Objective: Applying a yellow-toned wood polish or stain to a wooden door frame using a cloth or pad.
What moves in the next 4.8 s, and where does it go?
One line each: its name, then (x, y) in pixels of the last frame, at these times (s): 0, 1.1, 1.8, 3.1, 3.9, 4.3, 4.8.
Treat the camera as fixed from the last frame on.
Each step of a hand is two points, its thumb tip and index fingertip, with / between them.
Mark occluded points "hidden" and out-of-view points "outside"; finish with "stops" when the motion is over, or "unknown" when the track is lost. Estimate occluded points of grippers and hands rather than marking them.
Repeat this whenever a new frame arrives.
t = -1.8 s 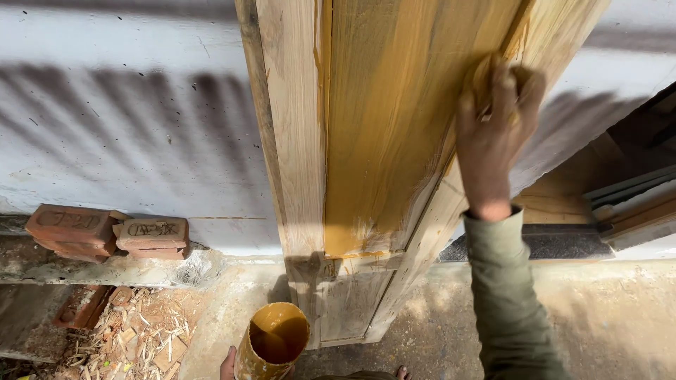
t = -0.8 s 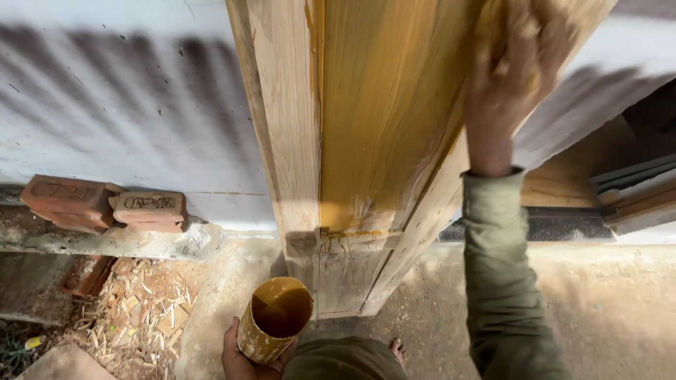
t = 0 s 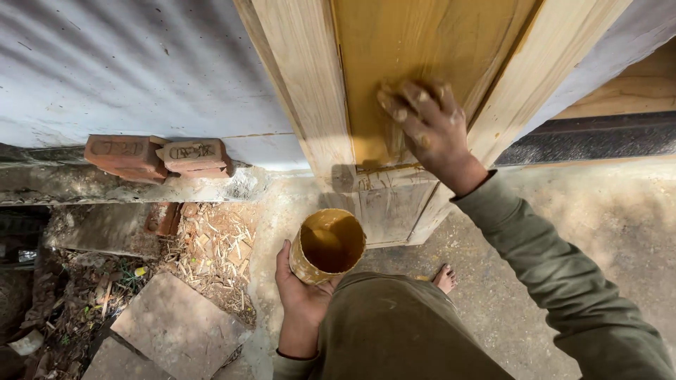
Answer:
paint-stained cylindrical polish container: (326, 247) (303, 253) (306, 245) (327, 245) (337, 247) (337, 253) (330, 251)
yellow-stained cloth pad: (402, 101) (504, 18) (500, 53) (498, 46) (386, 174) (361, 251) (351, 258)
left hand: (284, 241)/(312, 230) (263, 255)/(292, 242) (269, 249)/(295, 235) (287, 236)/(313, 227) (292, 233)/(313, 228) (293, 232)/(306, 229) (290, 234)/(304, 232)
right hand: (404, 105)/(386, 94) (476, 26)/(466, 8) (488, 62)/(497, 56) (481, 47)/(500, 45) (384, 174)/(386, 165) (379, 259)/(367, 241) (363, 271)/(347, 262)

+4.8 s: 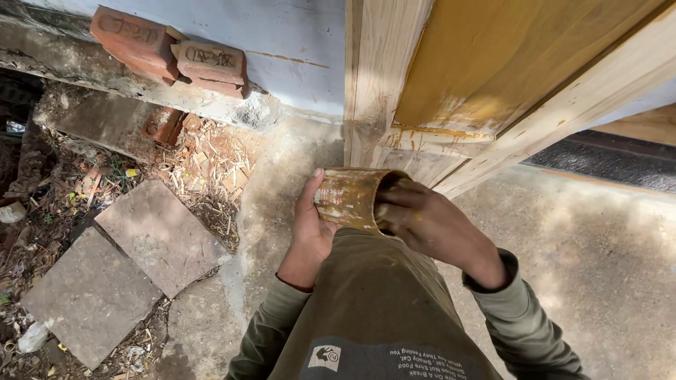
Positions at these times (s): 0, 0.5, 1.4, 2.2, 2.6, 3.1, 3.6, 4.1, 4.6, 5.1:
paint-stained cylindrical polish container: (359, 199) (349, 194) (338, 201) (329, 200) (330, 209) (330, 202) (334, 196) (344, 192) (352, 189) (357, 194)
yellow-stained cloth pad: (384, 210) (526, 76) hidden (464, 44) (485, 117) (449, 110) (510, 87) (498, 92) (554, 54) (516, 107)
left hand: (319, 173)/(332, 174) (304, 178)/(329, 179) (291, 190)/(322, 186) (284, 194)/(315, 187) (286, 200)/(314, 189) (287, 194)/(319, 186) (291, 188)/(320, 181) (302, 182)/(330, 177) (310, 179)/(339, 174) (316, 180)/(344, 177)
right hand: (394, 226)/(379, 214) (524, 80)/(543, 51) unknown

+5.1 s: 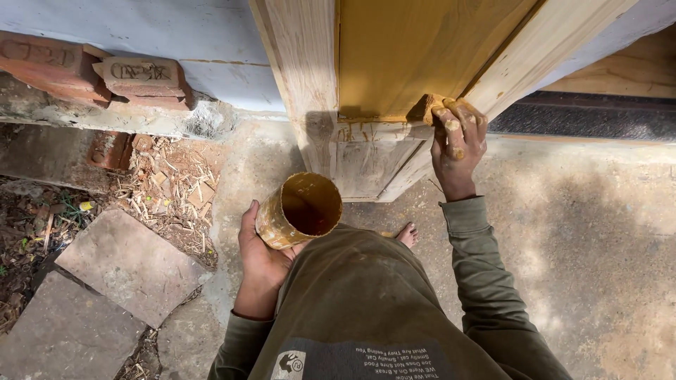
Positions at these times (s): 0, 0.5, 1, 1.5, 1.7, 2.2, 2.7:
yellow-stained cloth pad: (438, 110) (395, 118) (470, 91) (439, 123) (455, 102) (468, 83) (433, 120)
right hand: (436, 121)/(436, 110) (389, 122)/(387, 115) (461, 96)/(469, 83) (437, 125)/(446, 113) (439, 110)/(453, 100) (454, 93)/(466, 87) (431, 120)/(443, 110)

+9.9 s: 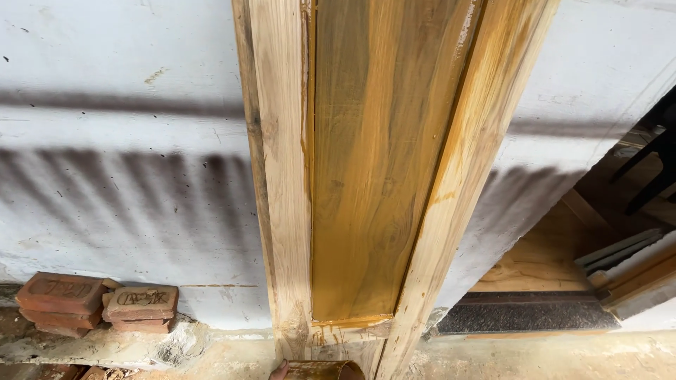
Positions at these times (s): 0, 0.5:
right hand: (333, 370)/(322, 360) (362, 315)/(345, 303)

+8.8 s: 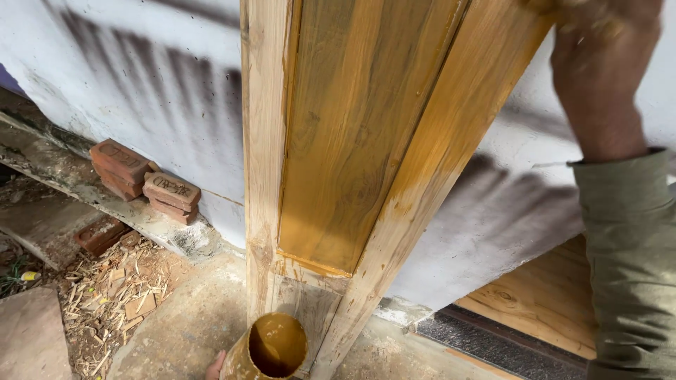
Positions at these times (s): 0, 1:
paint-stained cylindrical polish container: (266, 350) (254, 375)
yellow-stained cloth pad: (560, 8) (452, 128)
right hand: (564, 23)/(548, 29) (448, 142)/(431, 140)

